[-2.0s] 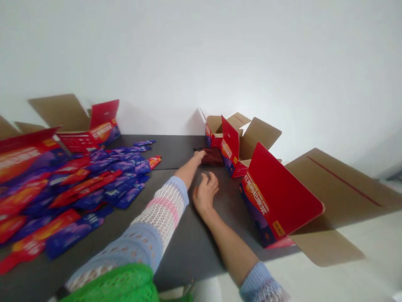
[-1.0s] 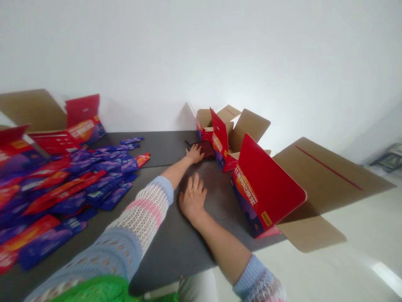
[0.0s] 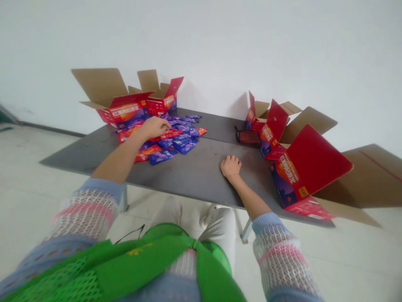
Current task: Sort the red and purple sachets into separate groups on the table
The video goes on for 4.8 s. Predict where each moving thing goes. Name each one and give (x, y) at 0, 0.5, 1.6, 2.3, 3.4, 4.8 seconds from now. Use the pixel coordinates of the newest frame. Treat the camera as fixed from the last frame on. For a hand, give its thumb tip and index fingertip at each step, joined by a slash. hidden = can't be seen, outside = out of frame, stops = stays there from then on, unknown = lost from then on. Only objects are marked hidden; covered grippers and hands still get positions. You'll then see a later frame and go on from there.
purple sachet: (160, 157) (165, 156) (180, 158) (212, 156) (243, 151) (244, 151)
left hand: (165, 127)/(170, 127) (157, 163)/(166, 159) (185, 167)/(183, 155) unknown
right hand: (225, 161)/(227, 159) (227, 162)/(228, 159) (226, 165)/(227, 161) (216, 164)/(210, 160) (246, 156)/(243, 152) (207, 161)/(208, 155)

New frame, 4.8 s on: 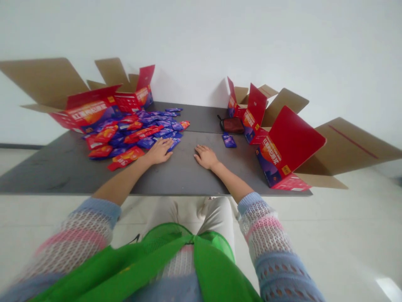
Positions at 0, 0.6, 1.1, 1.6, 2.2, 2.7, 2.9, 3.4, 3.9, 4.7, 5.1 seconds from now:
purple sachet: (172, 143) (178, 152) (183, 149) (208, 140) (224, 140) (220, 138) stops
left hand: (169, 153)/(172, 144) (189, 161)/(181, 154) (188, 155)/(179, 143) (207, 145)/(201, 139) (207, 148)/(204, 141) (208, 151)/(207, 145) (206, 150)/(206, 145) (169, 139)/(163, 131) (183, 149)/(178, 140) (186, 147)/(185, 146) (188, 149)/(185, 140)
right hand: (194, 156)/(194, 149) (195, 156)/(194, 149) (198, 151)/(194, 149) (213, 141)/(214, 142) (230, 138)/(231, 139) (216, 141)/(222, 137) (213, 144)/(221, 138) (215, 145)/(221, 139) (202, 148)/(203, 141) (198, 149)/(196, 145) (196, 141)/(200, 138)

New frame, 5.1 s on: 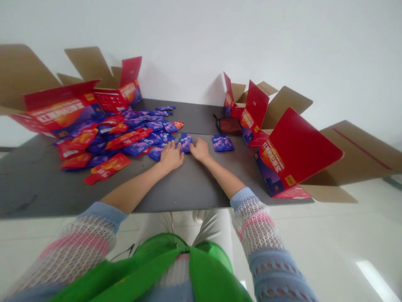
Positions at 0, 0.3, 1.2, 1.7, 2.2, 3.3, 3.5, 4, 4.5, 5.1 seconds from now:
purple sachet: (186, 143) (187, 142) (213, 143) stops
purple sachet: hidden hidden (175, 146) (178, 143) (186, 145) (185, 150) (183, 148) (182, 149) (190, 140) (187, 141)
left hand: (182, 154)/(179, 143) (181, 154)/(178, 142) (180, 152)/(172, 142) (180, 150)/(173, 138) (184, 152)/(177, 142) (185, 147)/(189, 146) (183, 144)/(186, 142) (182, 142)/(186, 147) (188, 152)/(187, 156) (187, 152)/(183, 158)
right hand: (192, 145)/(196, 140) (189, 141)/(195, 140) (221, 137)/(230, 130) (204, 150)/(209, 142) (185, 147)/(187, 143) (182, 152)/(186, 146) (183, 150)/(186, 147) (182, 153)/(187, 156) (188, 146)/(191, 149) (188, 146)/(186, 152)

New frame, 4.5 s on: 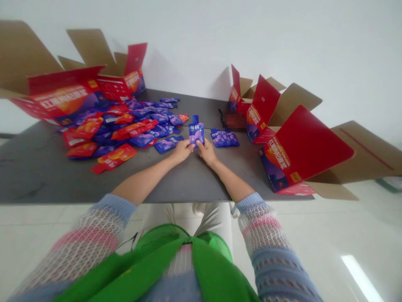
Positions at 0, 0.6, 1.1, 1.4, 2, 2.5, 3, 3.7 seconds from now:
purple sachet: (197, 134) (196, 135) (203, 147) (203, 147) (202, 139) (217, 135) stops
left hand: (194, 145)/(192, 150) (193, 145)/(189, 151) (194, 154)/(188, 157) (195, 155)/(188, 158) (195, 149)/(189, 153) (194, 144)/(194, 149) (194, 149)/(194, 154) (176, 147)/(170, 140)
right hand: (195, 139)/(197, 143) (196, 139)/(193, 146) (204, 137)/(206, 142) (203, 137)/(210, 145) (205, 136)/(203, 141) (226, 127)/(221, 137) (216, 135)/(222, 132) (208, 140)/(216, 132)

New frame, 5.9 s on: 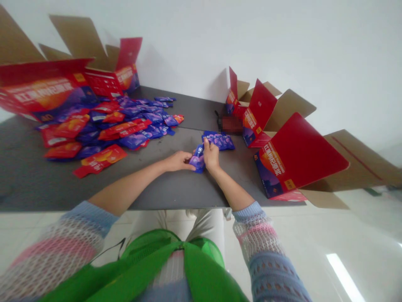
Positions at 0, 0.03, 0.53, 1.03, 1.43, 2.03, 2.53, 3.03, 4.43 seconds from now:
purple sachet: (199, 159) (199, 158) (193, 138) (192, 138) (194, 141) (202, 144) (207, 139) (205, 138) (204, 138)
left hand: (196, 170)/(190, 167) (196, 169)/(190, 167) (187, 147)/(182, 146) (192, 148)/(184, 148) (192, 153)/(187, 148) (197, 156)/(188, 135) (204, 148)/(203, 137) (203, 149)/(202, 137) (152, 143)/(153, 142)

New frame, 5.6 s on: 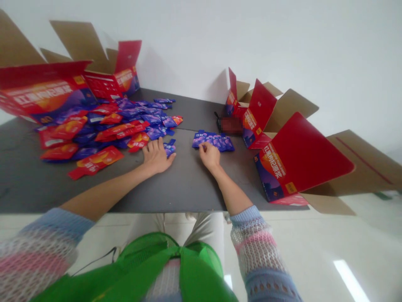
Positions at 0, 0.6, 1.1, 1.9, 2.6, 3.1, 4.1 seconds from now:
purple sachet: (166, 150) (166, 149) (190, 144) (191, 142) (192, 141) (187, 134) (195, 137)
left hand: (174, 153)/(162, 139) (165, 154)/(154, 147) (181, 146)/(180, 147) (190, 159)/(192, 154) (190, 152)/(192, 142) (187, 143)/(185, 131) (189, 139)/(186, 136)

